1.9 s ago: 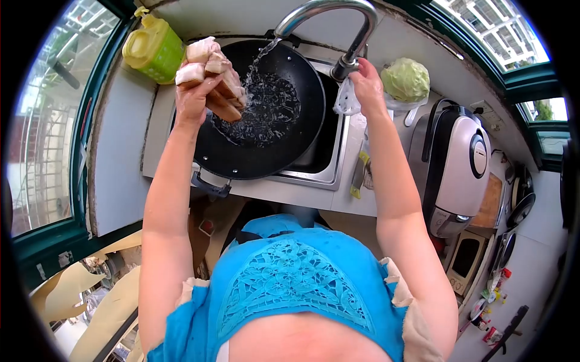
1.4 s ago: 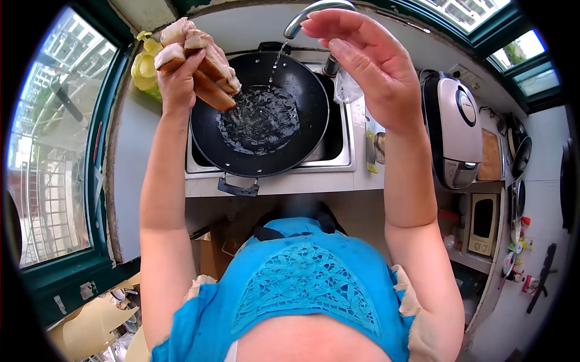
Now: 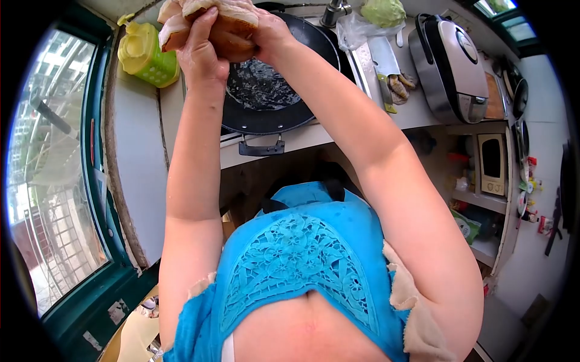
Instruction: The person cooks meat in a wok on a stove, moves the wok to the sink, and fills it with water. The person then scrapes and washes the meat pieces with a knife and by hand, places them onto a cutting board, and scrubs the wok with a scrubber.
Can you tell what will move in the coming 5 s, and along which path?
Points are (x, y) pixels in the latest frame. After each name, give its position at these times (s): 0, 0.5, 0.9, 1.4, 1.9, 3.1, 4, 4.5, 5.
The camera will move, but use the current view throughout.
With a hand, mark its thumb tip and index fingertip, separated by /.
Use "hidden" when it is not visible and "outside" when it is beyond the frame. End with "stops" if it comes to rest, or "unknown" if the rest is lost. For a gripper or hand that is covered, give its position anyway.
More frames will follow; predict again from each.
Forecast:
bunch of pork belly strips: (216, 25) (186, 38) (204, 62) (445, 140) (522, 126) (491, 88) stops
black wok: (267, 74) (267, 74) (267, 74) (267, 74) (267, 74) (267, 74) (267, 72) (263, 73) (255, 75)
left hand: (199, 21)/(198, 16) (176, 23)/(161, 16) (211, 55)/(201, 38) (454, 145)/(457, 122) (524, 126)/(526, 119) (470, 166)/(466, 165) (253, 153)/(254, 155) (224, 147)/(234, 147) (206, 136)/(219, 144)
right hand: (240, 3)/(224, 8) (245, 82)/(249, 64) (353, 122)/(349, 98) (436, 219)/(436, 211) (467, 225)/(467, 221) (478, 186)/(476, 179) (333, 71)/(327, 72) (319, 66)/(310, 70) (353, 50)/(346, 55)

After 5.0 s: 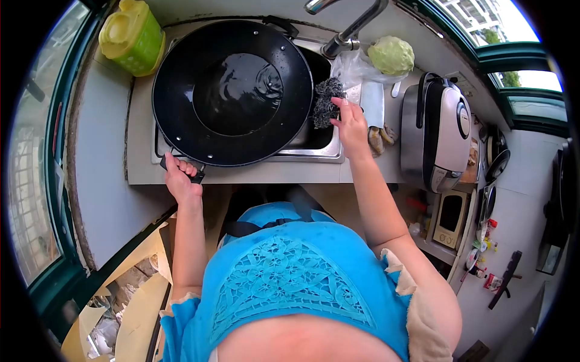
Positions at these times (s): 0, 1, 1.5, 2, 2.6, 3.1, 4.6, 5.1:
black wok: (233, 93) (255, 72) (243, 81) (238, 82) (239, 88) (242, 92) (227, 87) (234, 87)
steel wool scrubber: (326, 101) (267, 91) (245, 74) (228, 92) (231, 110) (266, 64) (235, 65) (243, 113)
left hand: (166, 153)/(177, 164) (191, 132)/(206, 149) (182, 138)/(193, 153) (179, 137)/(187, 151) (178, 139)/(186, 153) (179, 138)/(189, 154) (173, 142)/(181, 157) (170, 138)/(180, 152)
right hand: (343, 100)/(334, 100) (261, 108)/(261, 98) (233, 86)/(236, 83) (224, 96)/(225, 92) (230, 119)/(227, 116) (263, 79)/(255, 75) (225, 79)/(219, 74) (240, 123)/(235, 119)

